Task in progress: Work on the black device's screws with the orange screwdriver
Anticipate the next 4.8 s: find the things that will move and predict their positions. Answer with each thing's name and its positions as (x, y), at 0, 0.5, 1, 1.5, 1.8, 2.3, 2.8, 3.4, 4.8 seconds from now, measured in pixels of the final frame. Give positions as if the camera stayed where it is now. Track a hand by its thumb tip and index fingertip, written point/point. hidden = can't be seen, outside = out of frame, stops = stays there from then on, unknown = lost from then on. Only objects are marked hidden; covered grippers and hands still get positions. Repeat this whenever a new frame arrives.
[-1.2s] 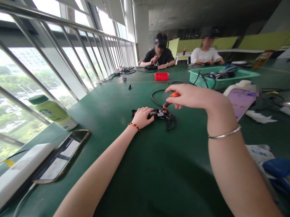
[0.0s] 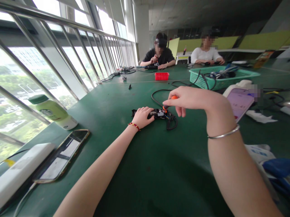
orange screwdriver: (169, 103) (168, 105) (169, 104) (179, 115) (177, 123) (167, 138) (174, 133) (177, 122) (178, 122)
black corded device: (152, 114) (152, 114) (152, 115) (151, 114) (151, 115) (137, 118) (98, 113) (101, 111) (156, 114)
left hand: (153, 117)/(154, 111) (154, 117)/(154, 111) (154, 117)/(154, 111) (153, 117)/(153, 111) (152, 118)/(153, 111) (142, 119)/(139, 115) (104, 112)/(101, 108) (104, 111)/(103, 106) (117, 124)/(122, 125)
right hand: (164, 107)/(170, 108) (163, 112)/(168, 111) (163, 105)/(168, 108) (176, 117)/(176, 110) (173, 126)/(172, 123) (165, 143)/(160, 138) (172, 137)/(167, 134) (176, 125)/(172, 121) (174, 125)/(173, 121)

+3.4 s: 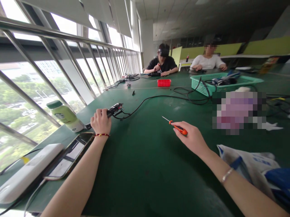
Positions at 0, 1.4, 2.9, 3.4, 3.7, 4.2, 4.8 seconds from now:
orange screwdriver: (176, 127) (178, 127) (171, 133) stops
black corded device: (106, 116) (156, 119) (148, 117) stops
left hand: (109, 115)/(108, 110) (120, 128)/(125, 128) (151, 116)/(154, 115) (152, 118)/(155, 118) (155, 120)/(156, 119) (155, 120)/(157, 117) (156, 121)/(157, 122)
right hand: (175, 130)/(171, 126) (174, 130)/(173, 126) (168, 136)/(165, 133) (167, 137)/(165, 134) (168, 138)/(165, 134) (168, 140)/(165, 135) (168, 141)/(165, 135)

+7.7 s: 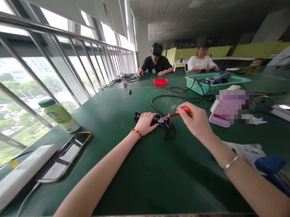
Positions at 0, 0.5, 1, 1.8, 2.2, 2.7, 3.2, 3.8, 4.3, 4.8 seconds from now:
orange screwdriver: (177, 113) (178, 116) (179, 120) (178, 116) (178, 116) (177, 117) (178, 116) (178, 121) (178, 122) (178, 124)
right hand: (179, 110)/(178, 112) (182, 116)/(182, 110) (178, 118)/(180, 111) (180, 118)/(183, 107) (180, 118)/(182, 108) (179, 119)/(181, 108) (179, 119)/(182, 107) (177, 120)/(179, 112) (176, 122)/(177, 114) (175, 123)/(176, 116)

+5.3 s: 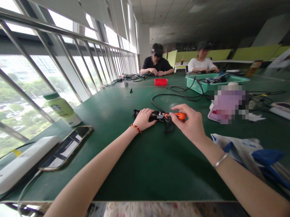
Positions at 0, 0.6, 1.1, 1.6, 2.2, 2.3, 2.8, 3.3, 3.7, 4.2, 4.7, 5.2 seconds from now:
right hand: (172, 115)/(172, 109) (173, 114)/(174, 103) (172, 115)/(173, 106) (172, 114)/(174, 107) (174, 113)/(176, 105) (173, 113)/(175, 107) (172, 115)/(173, 106) (173, 114)/(174, 103) (175, 114)/(177, 101) (173, 114)/(175, 104) (171, 115)/(172, 110) (172, 115)/(173, 108)

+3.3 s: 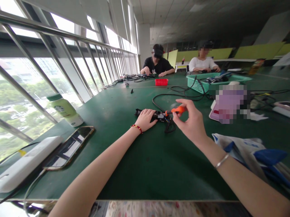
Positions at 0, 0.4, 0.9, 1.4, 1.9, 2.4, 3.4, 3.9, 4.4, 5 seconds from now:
orange screwdriver: (174, 111) (175, 110) (175, 113) (175, 116) (175, 115) (178, 115) (181, 113) (179, 114) (178, 114) (177, 111)
right hand: (174, 114)/(175, 103) (176, 113)/(178, 100) (174, 114)/(176, 103) (172, 115)/(173, 109) (173, 114)/(174, 108) (177, 111)/(177, 114) (182, 109)/(181, 113) (178, 111)/(179, 108) (177, 111)/(178, 108) (178, 112)/(178, 103)

